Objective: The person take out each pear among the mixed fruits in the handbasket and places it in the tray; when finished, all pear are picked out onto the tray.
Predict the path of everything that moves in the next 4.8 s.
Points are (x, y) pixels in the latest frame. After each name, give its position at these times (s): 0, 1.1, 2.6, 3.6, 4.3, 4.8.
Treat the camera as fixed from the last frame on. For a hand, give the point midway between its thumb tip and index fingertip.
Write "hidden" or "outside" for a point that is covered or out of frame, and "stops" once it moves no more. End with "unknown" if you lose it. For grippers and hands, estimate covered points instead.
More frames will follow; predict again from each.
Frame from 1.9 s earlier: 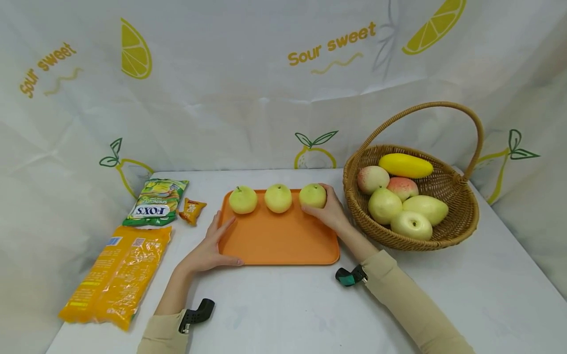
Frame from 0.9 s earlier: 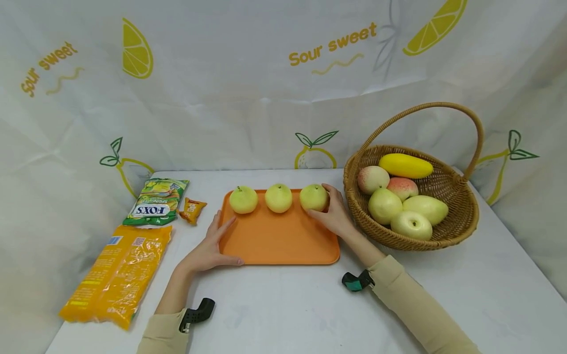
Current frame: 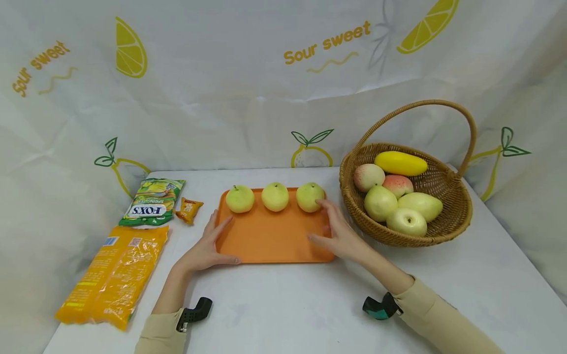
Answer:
round pale yellow-green pear: (407, 223) hidden (406, 223) (399, 213) (380, 197) (354, 205)
right hand: (319, 218) (356, 221) (402, 222) (398, 211) (386, 192) (357, 202)

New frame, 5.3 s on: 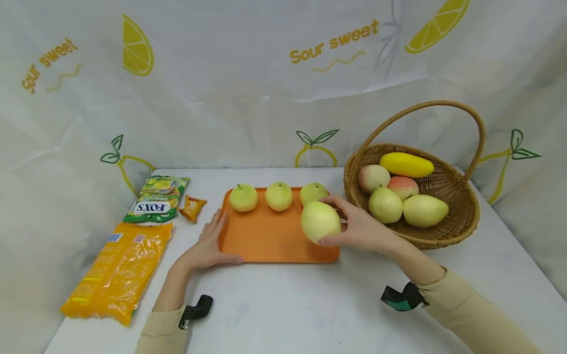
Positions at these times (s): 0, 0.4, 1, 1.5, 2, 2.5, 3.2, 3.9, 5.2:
round pale yellow-green pear: (321, 222) (298, 229) (278, 232) (263, 234) (249, 232) (242, 231) stops
right hand: (324, 222) (300, 231) (281, 235) (268, 236) (254, 234) (247, 233) (244, 234) (245, 231) (283, 237)

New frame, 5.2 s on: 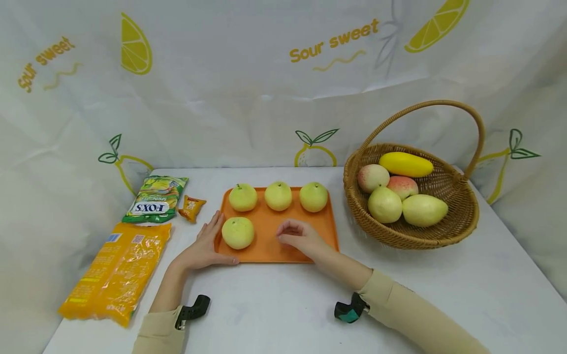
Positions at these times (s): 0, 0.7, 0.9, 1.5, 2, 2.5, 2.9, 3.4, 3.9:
right hand: (283, 237) (316, 232) (325, 228) (362, 199) (386, 180) (392, 181) (395, 195) (384, 203) (381, 209)

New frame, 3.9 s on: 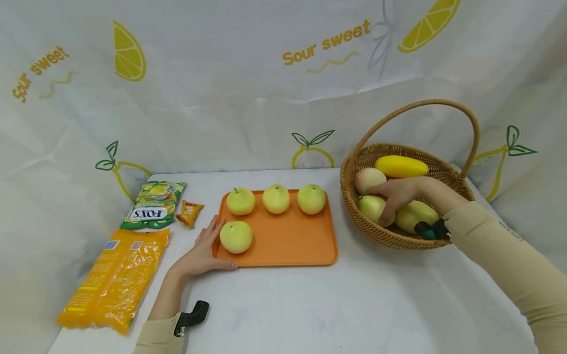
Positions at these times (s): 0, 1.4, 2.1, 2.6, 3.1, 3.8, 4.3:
pale yellow-green pear with stem: (377, 209) (381, 189) (379, 194) (362, 204) (333, 218) (308, 228) (293, 236)
right hand: (379, 210) (387, 187) (387, 191) (368, 201) (342, 213) (316, 224) (297, 235)

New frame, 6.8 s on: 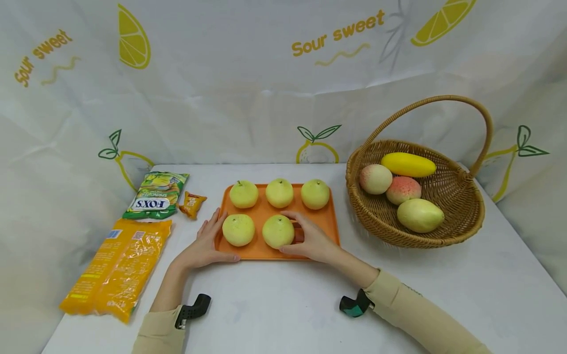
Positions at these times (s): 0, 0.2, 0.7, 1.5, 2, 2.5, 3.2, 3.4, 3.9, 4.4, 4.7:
right hand: (287, 232) (290, 230) (311, 228) (359, 219) (389, 209) (406, 198) (423, 195) (425, 198) (422, 210) (418, 214) (419, 215)

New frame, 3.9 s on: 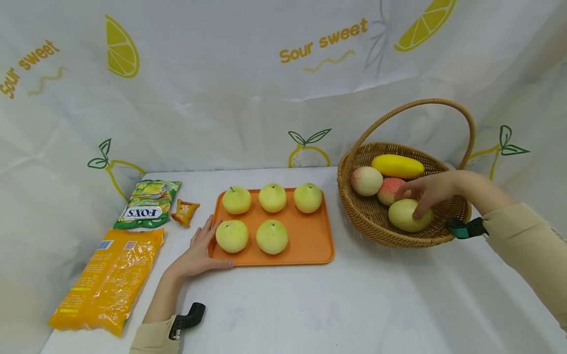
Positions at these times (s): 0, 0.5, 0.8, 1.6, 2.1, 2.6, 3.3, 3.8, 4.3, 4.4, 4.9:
elongated pale yellow-green pear: (410, 215) (409, 216) (407, 219) (394, 209) (392, 201) (392, 194) (382, 189) (359, 199) (334, 214) (331, 218) (321, 233)
right hand: (412, 210) (408, 214) (409, 215) (397, 206) (394, 198) (397, 190) (390, 185) (363, 194) (342, 210) (339, 213) (325, 229)

